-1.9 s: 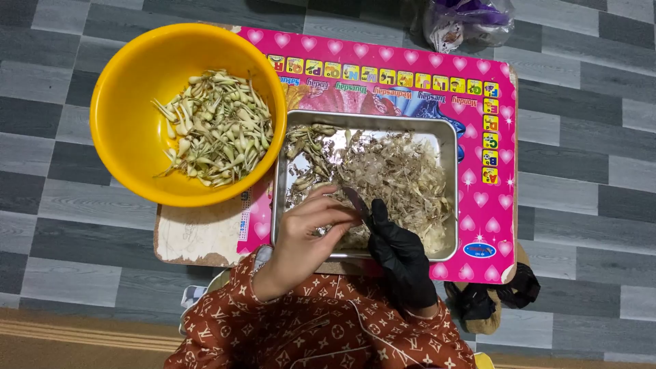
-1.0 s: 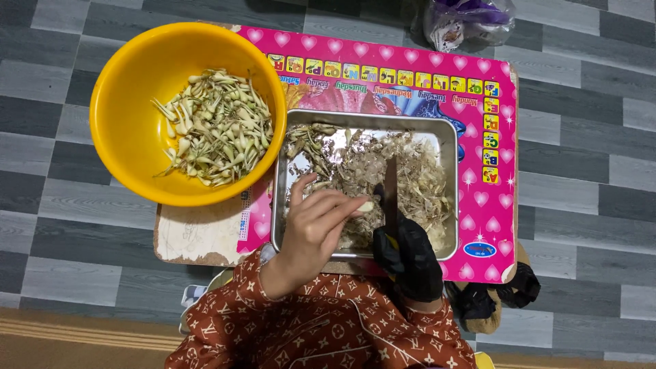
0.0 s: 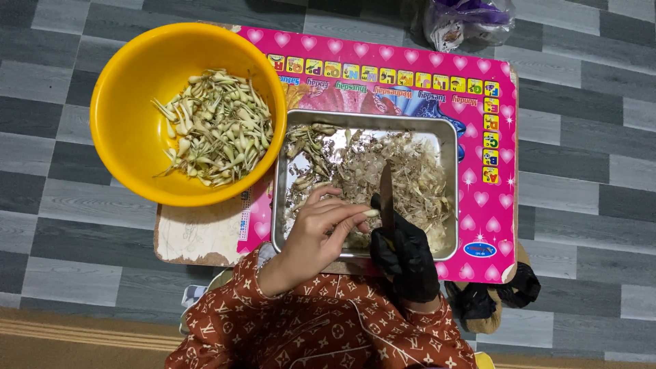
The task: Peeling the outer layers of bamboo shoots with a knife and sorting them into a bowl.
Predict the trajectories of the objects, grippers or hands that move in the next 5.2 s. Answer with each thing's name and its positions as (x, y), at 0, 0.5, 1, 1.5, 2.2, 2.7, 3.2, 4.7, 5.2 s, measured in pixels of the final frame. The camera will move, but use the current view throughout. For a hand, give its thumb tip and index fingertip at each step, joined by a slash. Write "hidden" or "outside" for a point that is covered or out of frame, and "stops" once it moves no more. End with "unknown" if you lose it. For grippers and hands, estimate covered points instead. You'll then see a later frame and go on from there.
small knife with yellow handle: (387, 213) (376, 216) (381, 215) (392, 215) (386, 226) (383, 224) (375, 224) (393, 215) (392, 219)
left hand: (361, 217)/(370, 215) (361, 218)/(365, 226) (362, 217)/(370, 217) (357, 214)/(375, 207) (359, 220)/(373, 213) (361, 225)/(377, 218) (364, 231)/(374, 236) (370, 219)/(375, 214) (362, 216)/(369, 210)
right hand: (392, 227)/(371, 214) (383, 242)/(378, 205) (384, 230)/(383, 204) (399, 229)/(376, 206) (382, 241)/(378, 212) (390, 245)/(385, 216) (383, 240)/(379, 214) (402, 219)/(384, 230) (394, 230)/(378, 219)

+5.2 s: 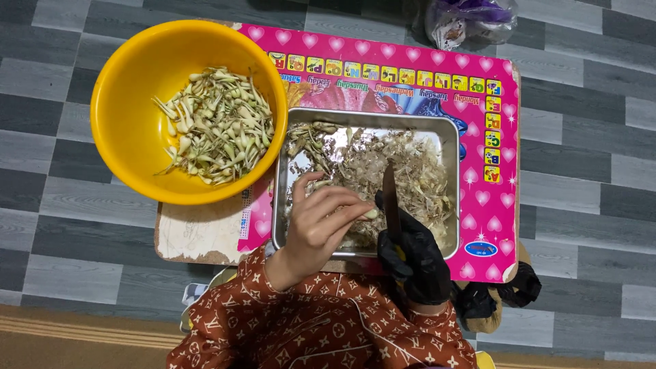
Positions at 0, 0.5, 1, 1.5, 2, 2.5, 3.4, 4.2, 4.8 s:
small knife with yellow handle: (394, 217) (375, 217) (388, 213) (371, 225) (370, 218) (385, 215) (377, 217) (377, 217) (389, 214)
left hand: (363, 215)/(370, 209) (362, 215)/(363, 214) (368, 219)/(372, 211) (355, 219)/(356, 225) (362, 222)/(358, 222) (357, 218)/(362, 214) (366, 217)/(363, 217) (364, 220)/(364, 216) (365, 217)/(371, 213)
right hand: (395, 229)/(379, 218) (388, 243)/(378, 202) (388, 225)/(372, 208) (375, 244)/(391, 199) (376, 238)/(378, 210) (387, 231)/(383, 206) (381, 236)/(390, 196) (380, 240)/(379, 209) (388, 230)/(375, 211)

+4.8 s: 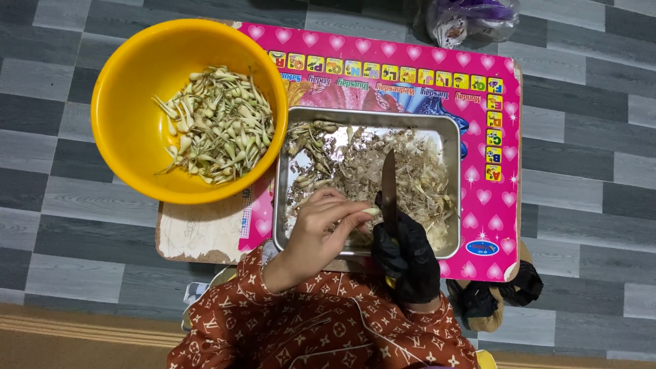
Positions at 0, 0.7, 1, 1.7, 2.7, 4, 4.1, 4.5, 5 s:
small knife with yellow handle: (390, 213) (396, 201) (394, 202) (386, 204) (361, 214) (365, 224) (365, 225) (368, 223) (376, 219)
small bamboo shoot with dry skin: hidden hidden hidden (335, 189) (347, 196) (350, 194) (351, 194) (348, 205) (349, 202)
left hand: (365, 216)/(371, 212) (237, 145)/(210, 105) (307, 202)/(310, 202) (333, 198)/(347, 181) (347, 202)/(353, 176) (346, 196)/(359, 181) (346, 200)/(362, 185) (345, 201)/(362, 189) (342, 199)/(354, 184)
right hand: (388, 229)/(375, 210) (392, 218)/(378, 202) (393, 212)/(379, 197) (390, 219)/(380, 193) (374, 238)/(357, 208) (378, 233)/(357, 218) (377, 232)/(357, 220) (380, 226)/(357, 230) (385, 234)/(367, 216)

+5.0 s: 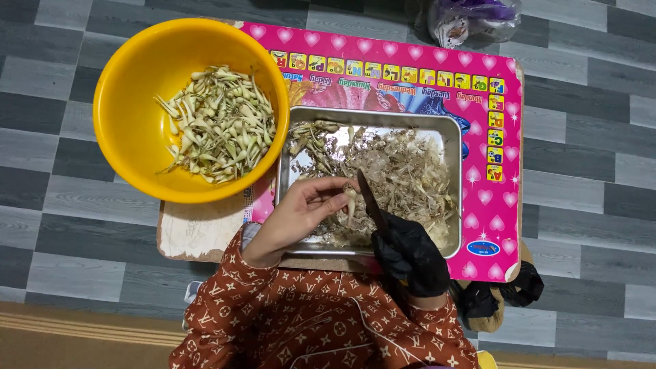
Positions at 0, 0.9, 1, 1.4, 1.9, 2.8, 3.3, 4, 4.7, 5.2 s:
small knife with yellow handle: (378, 218) (366, 215) (369, 213) (376, 213) (362, 217) (363, 213) (362, 217) (370, 216) (361, 220) (369, 219)
left hand: (344, 198)/(356, 184) (352, 206)/(365, 192) (350, 204)/(364, 193) (345, 201)/(362, 185) (346, 208)/(361, 192) (355, 210)/(366, 182) (353, 212)/(356, 186) (350, 206)/(357, 177) (352, 208)/(356, 189) (349, 204)/(352, 186)
right hand: (387, 233)/(369, 216) (378, 238)/(365, 207) (380, 234)/(366, 209) (382, 234)/(371, 205) (369, 242)/(364, 219) (372, 237)/(360, 209) (371, 242)/(363, 217) (378, 237)/(364, 208) stops

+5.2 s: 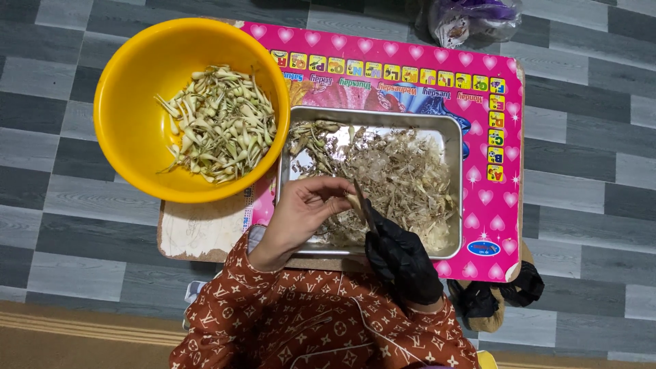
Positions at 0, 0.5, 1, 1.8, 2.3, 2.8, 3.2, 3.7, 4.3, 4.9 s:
small knife with yellow handle: (369, 218) (368, 215) (369, 215) (368, 214) (374, 211) (378, 211) (382, 209) (386, 210) (401, 201) (360, 221)
left hand: (349, 203)/(352, 185) (356, 207)/(363, 178) (356, 215)/(358, 170) (356, 218)/(364, 182) (350, 207)/(357, 186) (344, 206)/(352, 189) (349, 204)/(358, 188) (355, 217)/(362, 191) (352, 212)/(360, 185) (353, 216)/(357, 190)
right hand: (377, 239)/(360, 211) (375, 235)/(361, 208) (377, 237)/(363, 209) (378, 234)/(366, 208) (382, 234)/(369, 206) (382, 234)/(373, 204) (387, 229)/(375, 202) (390, 233)/(381, 202) (401, 224)/(396, 193) (359, 247)/(358, 222)

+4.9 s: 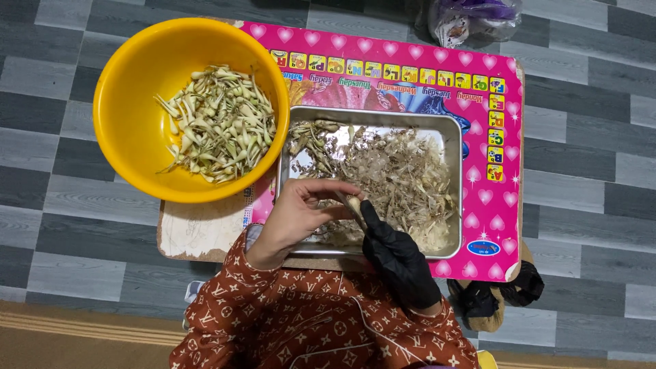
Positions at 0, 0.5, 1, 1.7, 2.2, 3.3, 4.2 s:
small knife with yellow handle: (361, 221) (362, 217) (362, 215) (369, 217) (375, 218) (387, 211) (393, 205)
right hand: (359, 246)/(358, 222) (367, 240)/(361, 214) (367, 233)/(363, 206) (375, 235)/(361, 207) (381, 234)/(364, 208) (390, 228)/(379, 200) (394, 222)/(389, 194)

